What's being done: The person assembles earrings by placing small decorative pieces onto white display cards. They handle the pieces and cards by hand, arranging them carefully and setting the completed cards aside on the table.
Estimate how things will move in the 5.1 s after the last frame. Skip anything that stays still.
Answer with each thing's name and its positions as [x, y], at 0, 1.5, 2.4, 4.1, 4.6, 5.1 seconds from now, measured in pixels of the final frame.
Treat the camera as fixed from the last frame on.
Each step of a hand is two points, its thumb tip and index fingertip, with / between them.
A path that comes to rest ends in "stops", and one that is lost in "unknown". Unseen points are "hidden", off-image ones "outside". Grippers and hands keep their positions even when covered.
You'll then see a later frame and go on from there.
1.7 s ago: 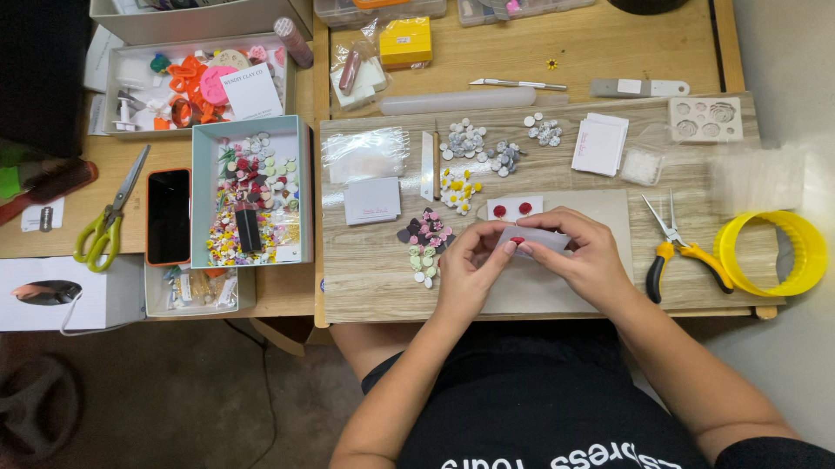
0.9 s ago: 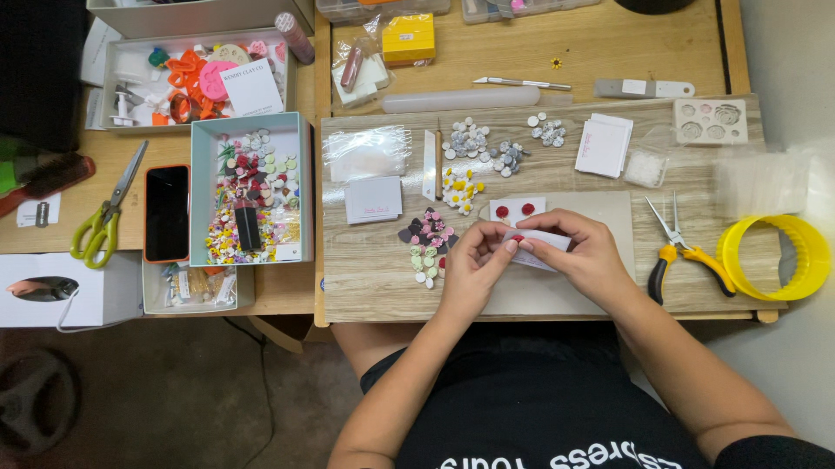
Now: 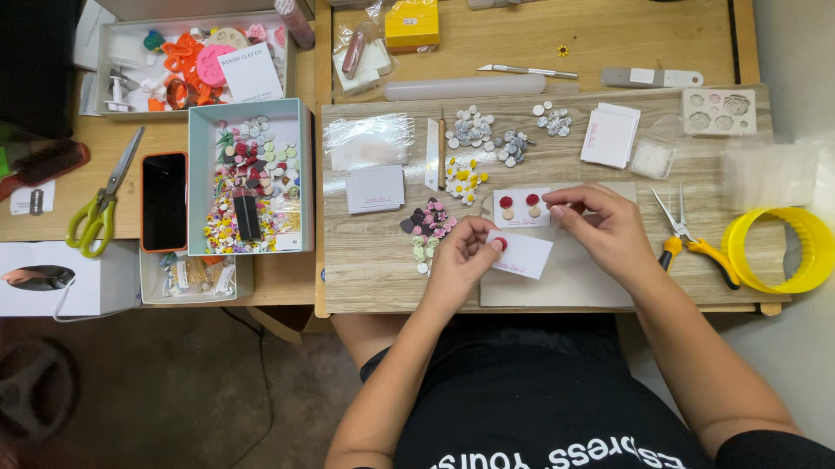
white display card with a pair of red and cream earrings: [522, 207] [525, 207] [531, 226] [489, 12] [486, 14] [480, 5]
white display card with pink lettering: [521, 254] [533, 263] [536, 276] hidden hidden hidden
red and cream earring: [500, 244] [512, 254] [515, 267] hidden hidden hidden
left hand: [496, 241]/[492, 231] [512, 252]/[511, 241] [513, 267]/[510, 255] unknown
right hand: [555, 205]/[548, 196] [546, 210]/[539, 188] [558, 216]/[551, 206] outside outside [504, 18]/[496, 5]

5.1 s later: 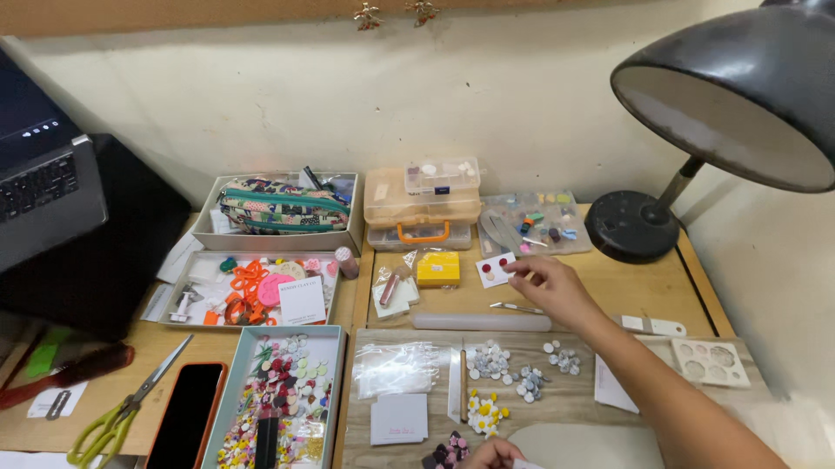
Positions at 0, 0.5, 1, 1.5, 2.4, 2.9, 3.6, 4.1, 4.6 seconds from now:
white display card with pink lettering: hidden [541, 455] [559, 462] outside outside outside outside [562, 466] [555, 464]
red and cream earring: hidden [520, 450] [537, 457] [545, 462] [547, 465] [549, 468] [546, 464] [542, 460] [537, 458]
right hand: [516, 279]/[508, 268] [549, 434]/[534, 424] [556, 462]/[551, 432] [556, 467]/[552, 448] [675, 395]/[672, 387] [659, 391]/[658, 386] [664, 395]/[662, 388] stops

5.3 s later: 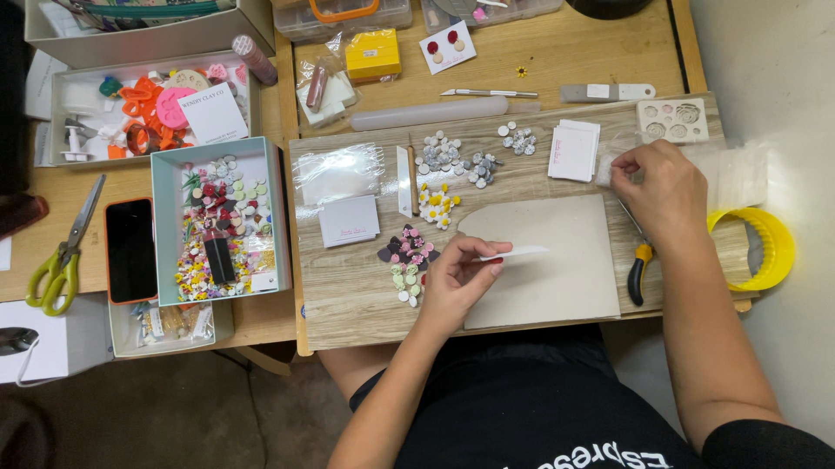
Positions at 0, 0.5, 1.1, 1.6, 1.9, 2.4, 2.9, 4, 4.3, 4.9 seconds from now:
white display card with pink lettering: [514, 253] [520, 255] [567, 222] [541, 232] [543, 240] [556, 268] [559, 274] [557, 287] [553, 286] [512, 227]
red and cream earring: [494, 259] [499, 262] [545, 227] [524, 236] [520, 241] [529, 266] [531, 269] [531, 272] [528, 272] [490, 222]
left hand: [498, 266]/[489, 256] [503, 268]/[495, 257] [554, 234]/[545, 223] [533, 241]/[524, 231] [531, 247]/[522, 234] [535, 270]/[531, 257] [534, 275]/[532, 260] [531, 279]/[526, 252] [529, 276]/[524, 250] [495, 231]/[481, 215]
right hand: [620, 172]/[622, 169] [629, 164]/[633, 161] [588, 183]/[584, 180] [556, 200]/[560, 193] [549, 212]/[557, 208] [547, 236]/[547, 236] [547, 251]/[545, 252] [539, 264]/[540, 264] [536, 262]/[537, 265] [554, 217]/[520, 210]

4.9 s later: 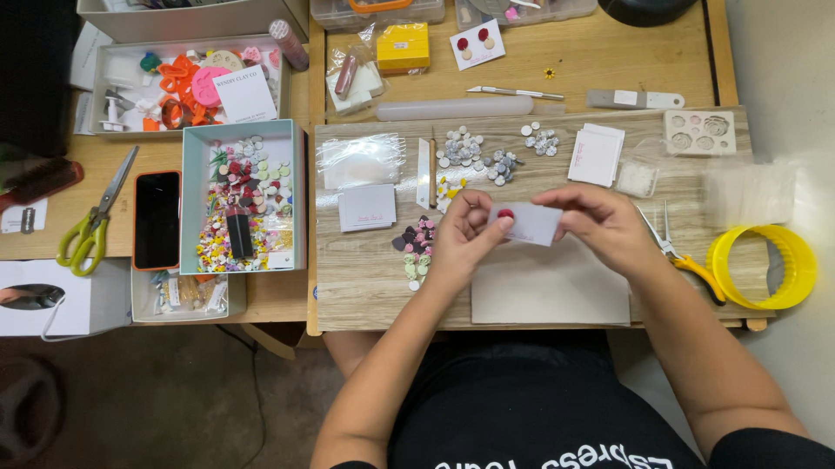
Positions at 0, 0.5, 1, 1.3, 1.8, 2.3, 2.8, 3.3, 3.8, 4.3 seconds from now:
white display card with pink lettering: [527, 223] [520, 222] [521, 222] [521, 224] [523, 221] [522, 223] [500, 219] [459, 211] [419, 189] [414, 194]
red and cream earring: [505, 216] [503, 219] [506, 217] [505, 219] [508, 216] [506, 218] [482, 215] [440, 208] [419, 203] [397, 198]
left hand: [510, 226]/[497, 209] [489, 209]/[499, 185] [505, 218]/[506, 183] [512, 225]/[506, 187] [518, 234]/[507, 184] [527, 230]/[518, 192] [502, 219]/[500, 199] [447, 205]/[454, 188] [396, 185]/[403, 166] [389, 182]/[404, 168]
right hand: [570, 214]/[536, 206] [540, 212]/[534, 197] [540, 212]/[534, 196] [540, 213]/[533, 198] [543, 212]/[536, 196] [542, 215]/[535, 198] [563, 202]/[557, 181] [538, 207]/[532, 193] [447, 263]/[440, 255] [438, 267]/[437, 264]

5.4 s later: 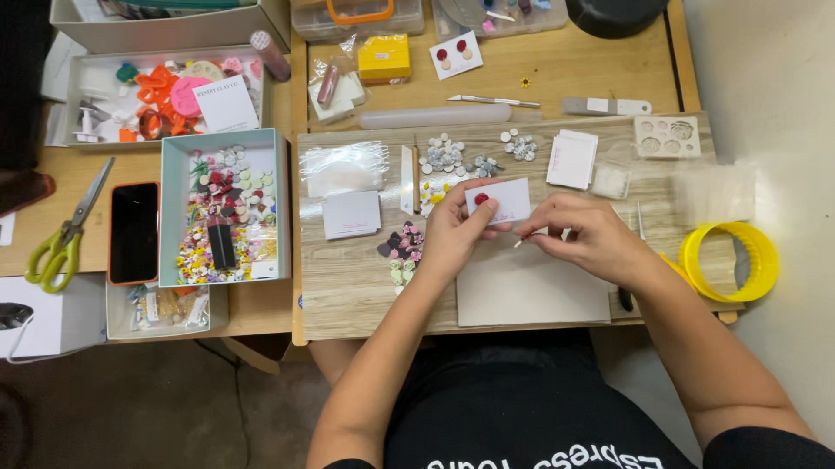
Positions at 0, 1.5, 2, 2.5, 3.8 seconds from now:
white display card with pink lettering: [500, 202] [509, 202] [511, 201] [508, 224] [504, 230]
red and cream earring: [481, 201] [495, 200] [494, 196] hidden [487, 226]
red and cream earring: [521, 241] [527, 200] [524, 197] [521, 220] [518, 227]
left hand: [492, 202]/[494, 180] [514, 208]/[515, 183] [519, 199]/[515, 175] [508, 210]/[514, 197] [503, 220]/[504, 205]
right hand: [529, 235]/[520, 233] [535, 207]/[533, 181] [534, 196]/[536, 176] [524, 220]/[534, 206] [515, 234]/[533, 231]

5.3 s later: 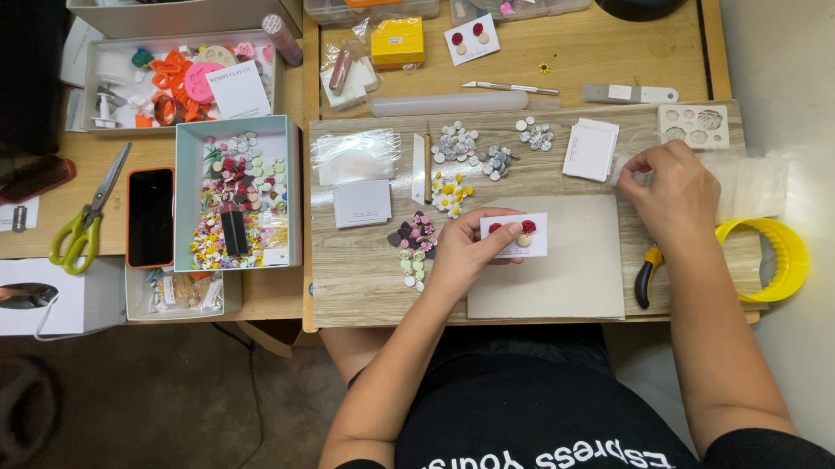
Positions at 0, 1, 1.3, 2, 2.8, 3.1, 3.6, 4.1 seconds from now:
white display card with pink lettering: [514, 236] [523, 280] [523, 278] [525, 279] [535, 287] [535, 287] [535, 288] [528, 287]
red and cream earring: [496, 229] [507, 273] [507, 270] [507, 272] [511, 286] stops
red and cream earring: [526, 233] [536, 278] [536, 274] [537, 275] [546, 292] [545, 293] [543, 293] [537, 293]
left hand: [519, 226]/[523, 216] [535, 278]/[531, 268] [532, 272]/[528, 264] [538, 277]/[531, 263] [547, 297]/[544, 285] [547, 296]/[544, 285] [543, 295]/[540, 285] [539, 296]/[530, 282]
right hand: [629, 173]/[634, 172] [552, 243]/[563, 240] [559, 241]/[559, 236] [548, 242]/[551, 238] [554, 269]/[551, 271] [558, 273]/[555, 277] [556, 274]/[552, 278] [547, 279]/[542, 281]

